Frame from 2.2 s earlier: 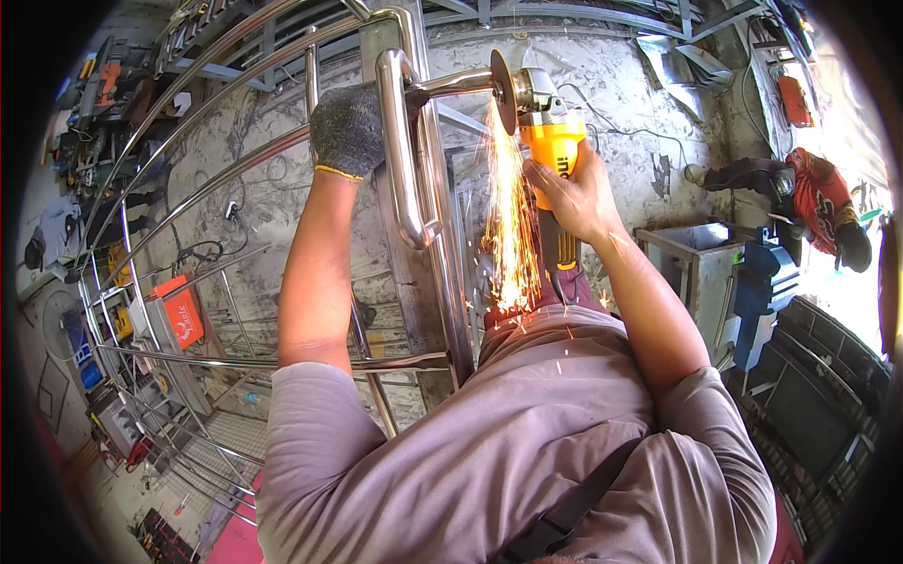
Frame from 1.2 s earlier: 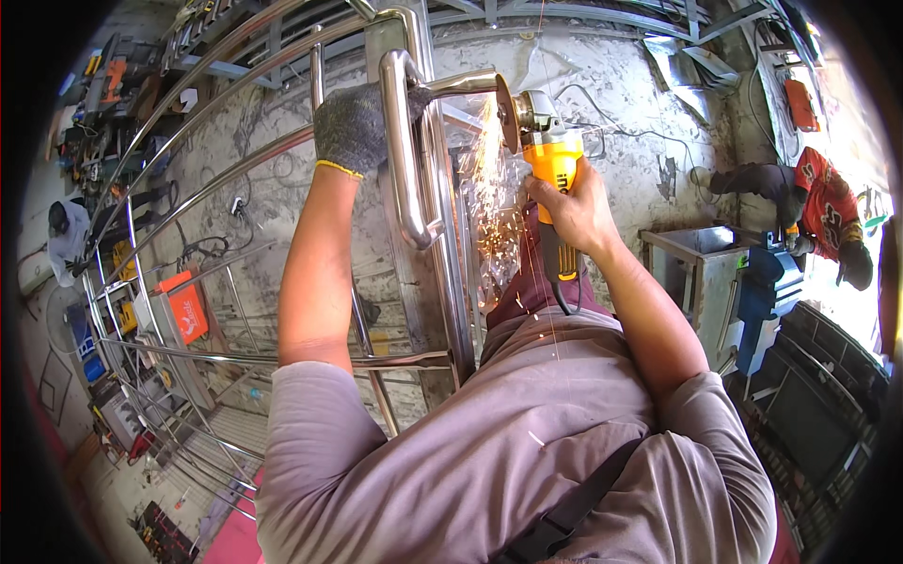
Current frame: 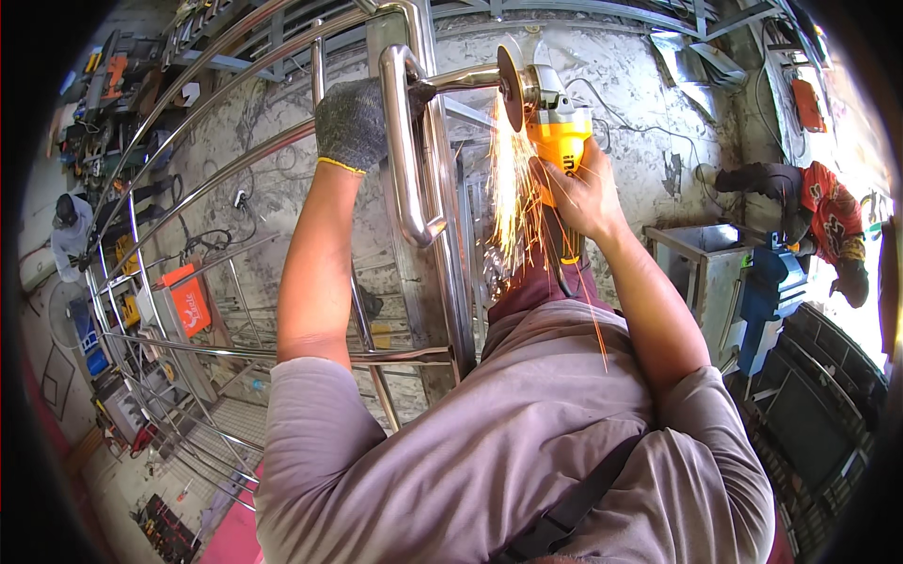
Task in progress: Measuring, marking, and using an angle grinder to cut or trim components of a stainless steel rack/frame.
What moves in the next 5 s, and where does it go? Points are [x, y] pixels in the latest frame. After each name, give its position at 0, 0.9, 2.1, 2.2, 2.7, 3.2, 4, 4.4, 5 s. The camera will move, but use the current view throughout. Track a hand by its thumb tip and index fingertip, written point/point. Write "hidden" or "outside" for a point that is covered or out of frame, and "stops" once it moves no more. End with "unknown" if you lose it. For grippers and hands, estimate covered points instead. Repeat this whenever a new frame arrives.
yellow angle grinder: [559, 144] [571, 136] [657, 103] [658, 78] [644, 2] [678, 16] [731, 117] [728, 120] [714, 84]
long stainless steel tube: [261, 148] [264, 148] [236, 178] [236, 178] [236, 178] [236, 178] [233, 199] [219, 207] [211, 235]
left hand: [429, 93]/[400, 84] [423, 93]/[393, 81] [323, 73]/[318, 64] [454, 103]/[443, 83] [680, 111]/[688, 57] [527, 150]/[478, 120] [362, 128]/[360, 160] [368, 135]/[367, 152] [338, 173]/[326, 198]
right hand: [536, 162]/[557, 147] [557, 150]/[568, 133] [641, 95]/[634, 101] [642, 66]/[635, 71] outside/[614, 4] [675, 7]/[655, 12] [722, 95]/[718, 99] [724, 114]/[725, 112] [710, 70]/[711, 74]

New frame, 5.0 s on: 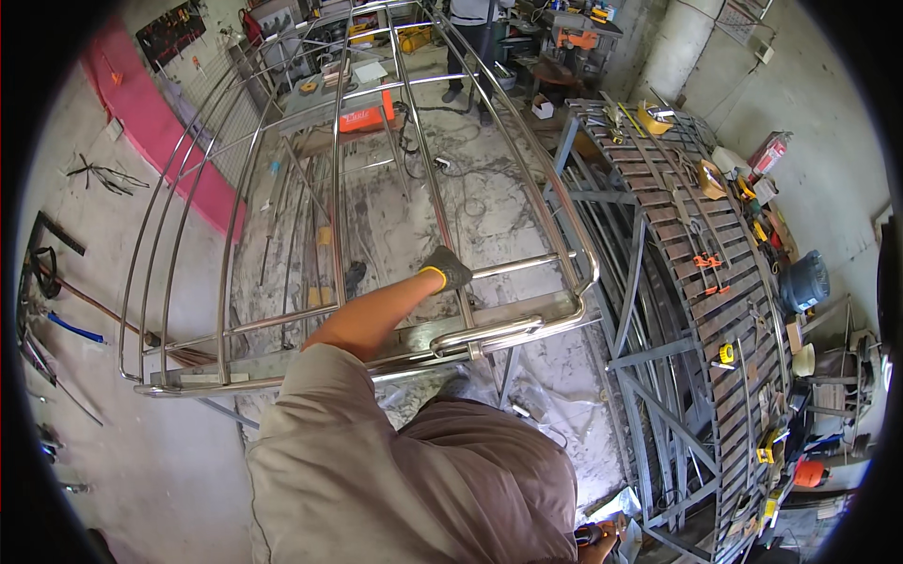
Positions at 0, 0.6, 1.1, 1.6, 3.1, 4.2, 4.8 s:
yellow angle grinder: [595, 532] [594, 533] [584, 547] [570, 543] [589, 513] [602, 505] [608, 524]
long stainless steel tube: [426, 169] [423, 179] [428, 210] [428, 181] [405, 181] [424, 208] [427, 236]
left hand: [466, 274]/[447, 264] [457, 264]/[445, 266] [456, 262]/[442, 261] [461, 261]/[452, 270] [440, 258]/[433, 260] [449, 244]/[440, 256] [450, 259]/[430, 268]
right hand: [606, 526]/[604, 528] [600, 524]/[602, 523] [591, 540]/[587, 534] [581, 529]/[581, 531] [588, 503]/[588, 503] outside outside

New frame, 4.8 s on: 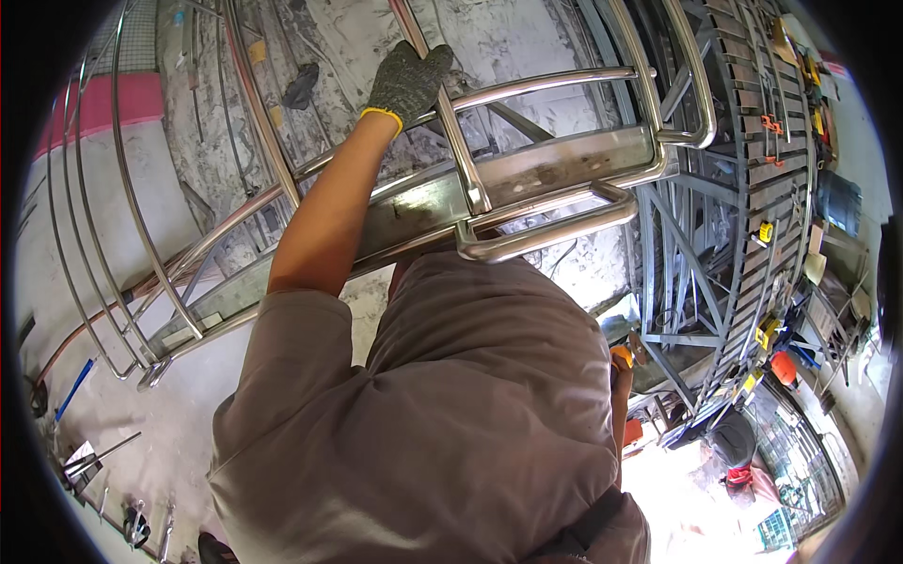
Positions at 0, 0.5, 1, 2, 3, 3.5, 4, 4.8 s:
yellow angle grinder: [621, 357] [614, 352] hidden hidden [646, 330] [709, 343] [751, 284] [766, 285]
long stainless steel tube: [406, 21] [388, 0] outside outside outside stops
left hand: [452, 52]/[417, 65] [424, 37]/[415, 55] [450, 49]/[454, 58] [449, 48]/[452, 57] [279, 111]/[260, 93] [297, 69]/[264, 49] [287, 270]/[256, 266] [483, 337]/[459, 326]
right hand: [620, 472]/[622, 474] [604, 463]/[606, 464] [590, 348]/[593, 350] [598, 338]/[600, 341] [626, 303]/[622, 298] [674, 319]/[683, 316] [729, 271]/[735, 270] [743, 233]/[743, 232]

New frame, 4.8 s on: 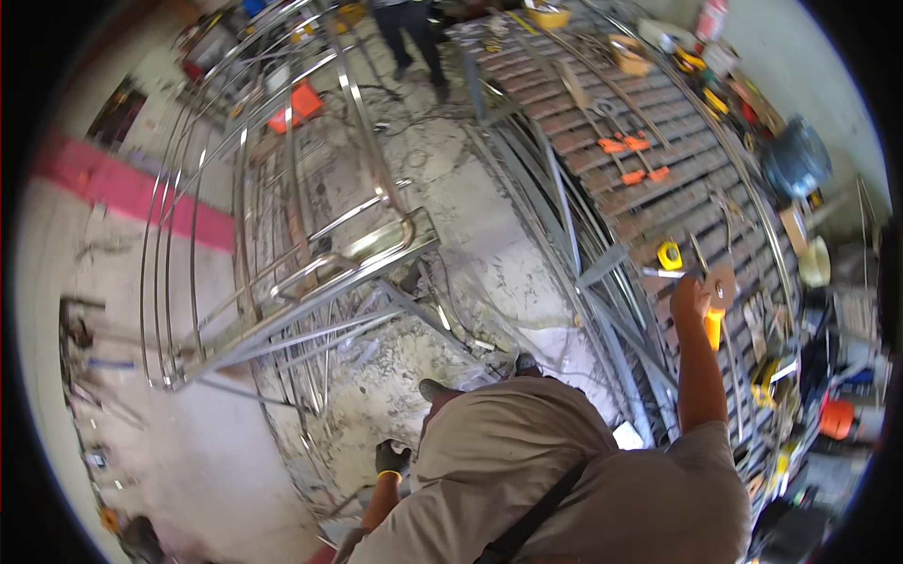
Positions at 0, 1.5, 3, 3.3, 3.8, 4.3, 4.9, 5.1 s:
white marker pen: [663, 274] [655, 283] [307, 409] [233, 404] [225, 261] [193, 288] [204, 358] [214, 322]
left hand: [408, 449]/[390, 438] [425, 440]/[409, 436] [397, 479]/[396, 477] [360, 457]/[361, 460] [279, 380]/[283, 380] [260, 295]/[266, 295] [272, 293]/[282, 302] [271, 300]/[280, 306]
right hand: [681, 285]/[684, 285] [671, 270]/[671, 267] [381, 373]/[379, 358] [305, 355]/[297, 352] [292, 239]/[283, 228] [305, 265]/[298, 255] [310, 377]/[307, 354] [270, 347]/[275, 341]

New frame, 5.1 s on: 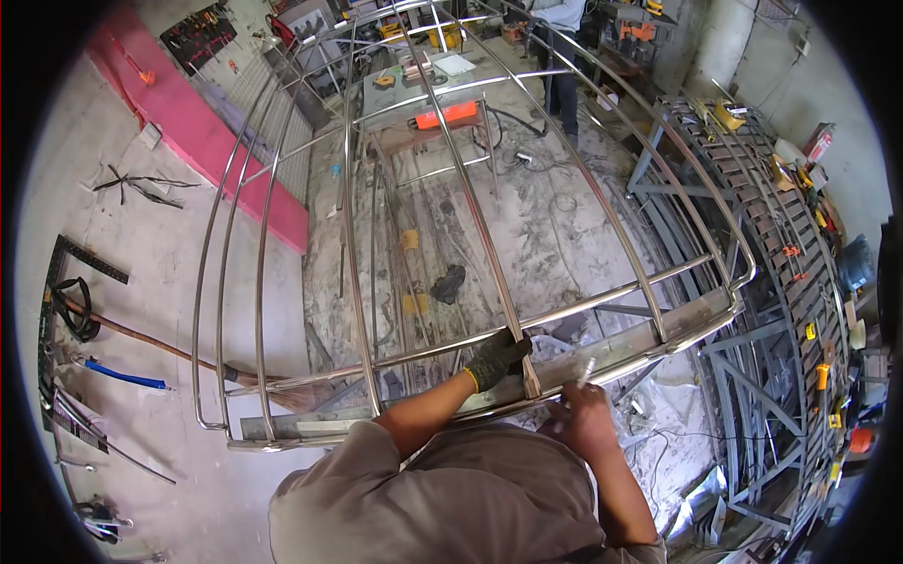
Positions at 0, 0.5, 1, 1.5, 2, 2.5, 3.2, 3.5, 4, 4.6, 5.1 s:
white marker pen: [583, 378] [555, 345] [546, 336] [547, 335] [565, 336] [574, 332] [576, 322] [574, 324] [574, 334] [571, 338] [611, 380]
left hand: [531, 340]/[528, 348] [532, 334]/[533, 343] [530, 334]/[535, 338] [531, 346]/[536, 336] [535, 304]/[541, 299] [544, 301]/[542, 310] [558, 298]/[549, 298] [550, 302]/[543, 296] [551, 309]/[530, 301] [548, 311]/[534, 303] [548, 303]/[536, 314]
right hand: [551, 407]/[565, 399] [529, 373]/[538, 363] [534, 372]/[534, 355] [536, 372]/[536, 353] [545, 372]/[549, 353] [542, 369]/[555, 349] [549, 359]/[560, 332] [546, 362]/[554, 337] [549, 366]/[555, 346] [548, 378]/[554, 350] [594, 384]/[598, 375]

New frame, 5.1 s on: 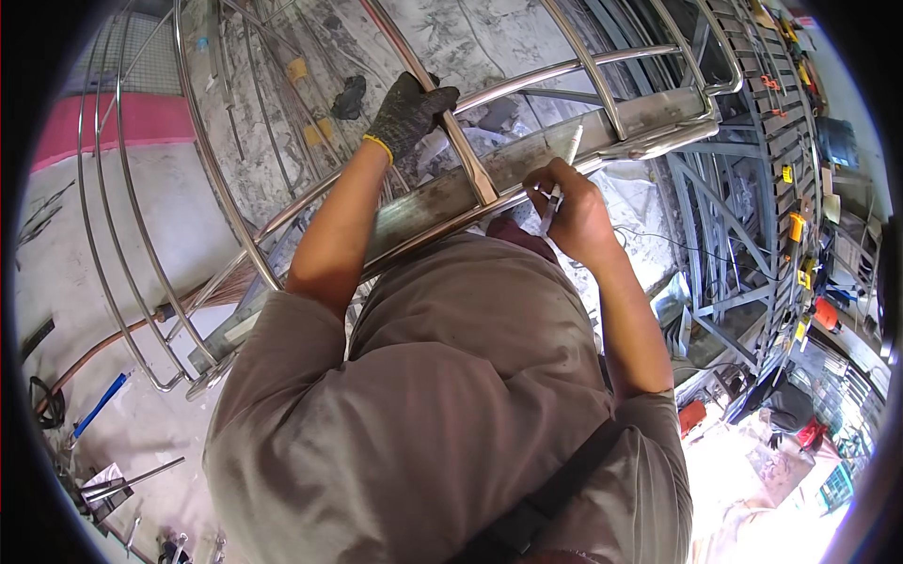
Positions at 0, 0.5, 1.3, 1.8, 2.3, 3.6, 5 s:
white marker pen: [559, 186] [546, 194] [553, 249] [512, 273] [510, 258] [500, 249] [558, 325]
left hand: [456, 93]/[444, 108] [425, 106]/[421, 102] [410, 106]/[405, 109] [396, 107]/[402, 101] [397, 105]/[404, 103] [399, 101]/[391, 109] [404, 110]/[409, 81]
right hand: [536, 191]/[539, 180] [514, 212]/[523, 201] [552, 231]/[548, 221] [490, 242]/[500, 241] [479, 228]/[489, 230] [470, 219]/[481, 231] [557, 281]/[545, 278]

